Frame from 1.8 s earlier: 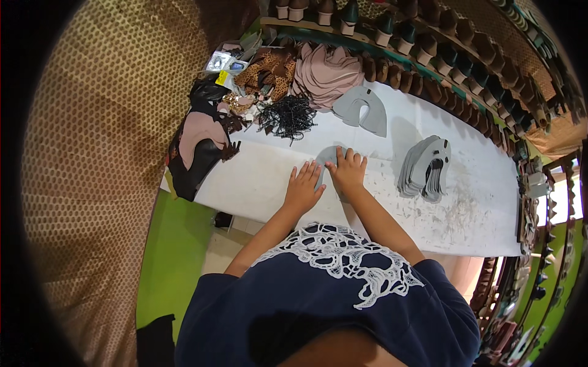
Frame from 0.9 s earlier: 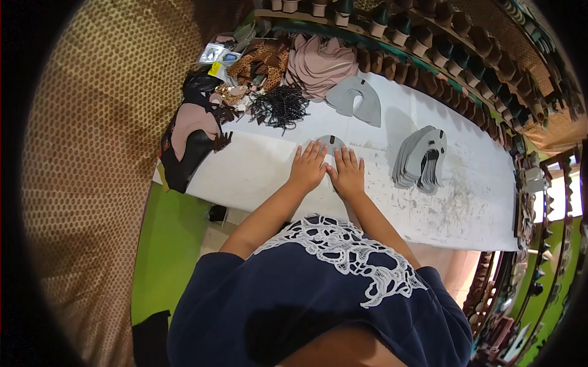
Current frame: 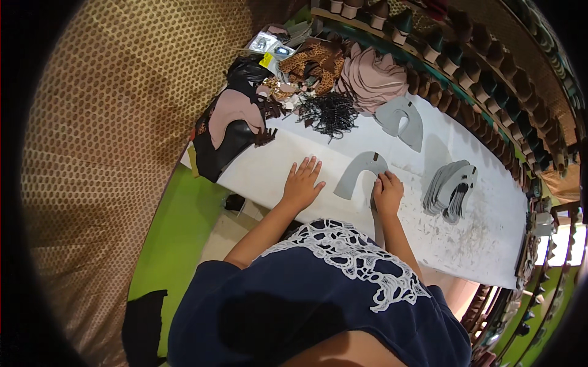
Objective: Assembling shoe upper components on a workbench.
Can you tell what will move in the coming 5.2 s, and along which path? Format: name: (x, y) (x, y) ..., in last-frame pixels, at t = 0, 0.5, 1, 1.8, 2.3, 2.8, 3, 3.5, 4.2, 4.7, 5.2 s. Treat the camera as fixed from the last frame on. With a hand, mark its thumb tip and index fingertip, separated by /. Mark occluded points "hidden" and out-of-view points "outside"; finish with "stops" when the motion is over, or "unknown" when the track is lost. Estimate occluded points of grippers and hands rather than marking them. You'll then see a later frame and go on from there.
grey U-shaped shoe upper: (370, 161) (372, 163) (372, 163) (372, 163) (372, 163) (372, 163) (372, 163) (371, 164) (376, 164) (379, 166) (377, 176)
small dark brown strip: hidden hidden (281, 137) (325, 157) (359, 174) (370, 184) (373, 183) (378, 172) (376, 172) (375, 173) (376, 181)
left hand: (322, 183)/(319, 162) (290, 181)/(291, 162) (268, 165)/(273, 159) (323, 160)/(323, 157) (355, 176)/(355, 174) (365, 187)/(363, 185) (368, 188)/(366, 183) (361, 167)/(360, 151) (367, 170)/(361, 162) (370, 172)/(363, 166) (369, 182)/(371, 175)
right hand: (378, 181)/(381, 173) (302, 157)/(301, 150) (286, 144)/(285, 140) (329, 162)/(332, 159) (359, 178)/(360, 178) (369, 188)/(368, 187) (377, 182)/(375, 181) (377, 176)/(380, 174) (376, 179)/(379, 173) (370, 183)/(378, 174) (375, 190)/(380, 182)

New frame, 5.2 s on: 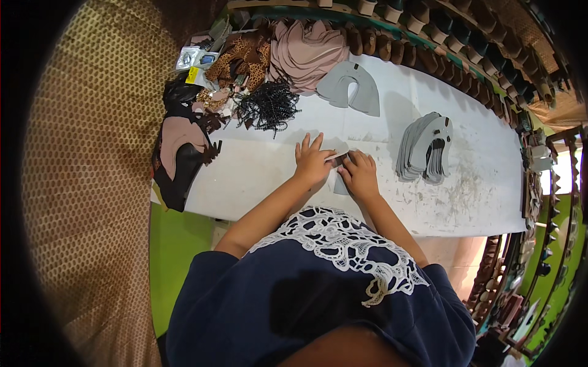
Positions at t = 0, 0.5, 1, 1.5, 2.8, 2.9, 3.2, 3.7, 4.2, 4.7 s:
grey U-shaped shoe upper: (337, 156) (338, 156) (337, 149) (339, 152) (336, 144) (335, 144) (334, 144) (335, 145) (337, 151) (337, 155)
left hand: (332, 163)/(333, 155) (338, 163)/(334, 155) (331, 151)/(330, 149) (331, 151)/(331, 150) (328, 147)/(322, 143) (328, 148)/(322, 143) (327, 148)/(322, 142) (328, 148)/(321, 142) (334, 159)/(328, 154) (331, 153)/(328, 152)
right hand: (340, 171)/(343, 160) (339, 171)/(343, 161) (340, 170)/(343, 161) (341, 170)/(344, 160) (338, 155)/(340, 151) (337, 155)/(339, 151) (335, 155)/(337, 150) (331, 161)/(336, 152) (334, 169)/(339, 159) (333, 172)/(340, 163)

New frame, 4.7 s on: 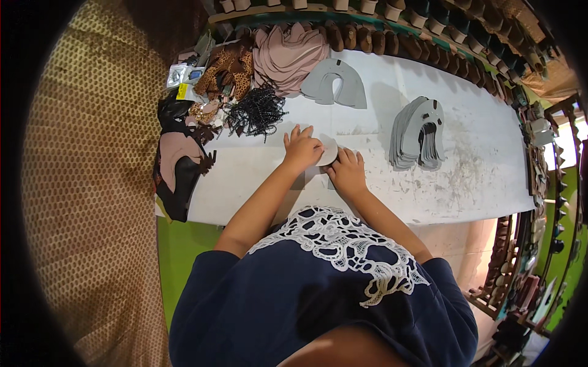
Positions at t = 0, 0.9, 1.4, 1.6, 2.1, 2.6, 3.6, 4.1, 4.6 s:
grey U-shaped shoe upper: (328, 151) (328, 150) (327, 144) (321, 143) (322, 141) (322, 142) (325, 144) (324, 142) (329, 147)
left hand: (323, 151)/(320, 150) (321, 154)/(321, 150) (322, 146)/(317, 145) (314, 137)/(312, 137) (318, 147)/(312, 138) (319, 149)/(311, 139) (322, 149)/(314, 144) (323, 145)/(314, 142) (326, 153)/(316, 148)
right hand: (327, 169)/(333, 160) (330, 171)/(333, 158) (330, 158)/(330, 152) (328, 156)/(328, 151) (329, 154)/(330, 151) (330, 154)/(330, 151) (327, 159)/(327, 150) (328, 163)/(328, 148) (327, 168)/(332, 152)

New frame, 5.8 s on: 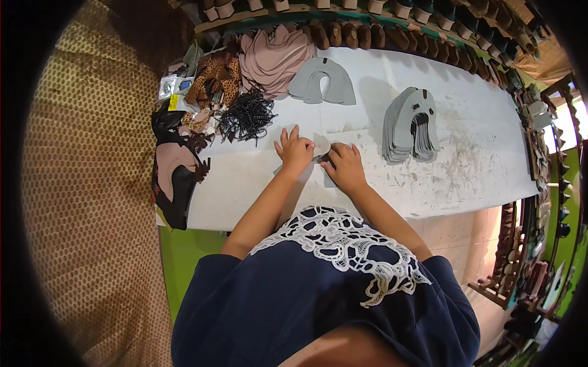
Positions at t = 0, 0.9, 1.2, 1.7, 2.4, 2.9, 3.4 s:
grey U-shaped shoe upper: (321, 150) (319, 150) (318, 149) (317, 147) (312, 146) stops
small dark brown strip: (322, 158) (323, 158) (321, 157) (319, 156) (316, 150) stops
left hand: (312, 147)/(311, 147) (307, 148)/(307, 146) (306, 146)/(303, 145) (303, 146)/(300, 145) (302, 145)/(299, 145) (307, 146)/(299, 146) (301, 142)/(289, 142)
right hand: (325, 165)/(330, 155) (323, 166)/(328, 159) (323, 166)/(326, 157) (322, 165)/(324, 155) (322, 164)/(321, 151) (322, 164)/(320, 148) (322, 162)/(322, 144)

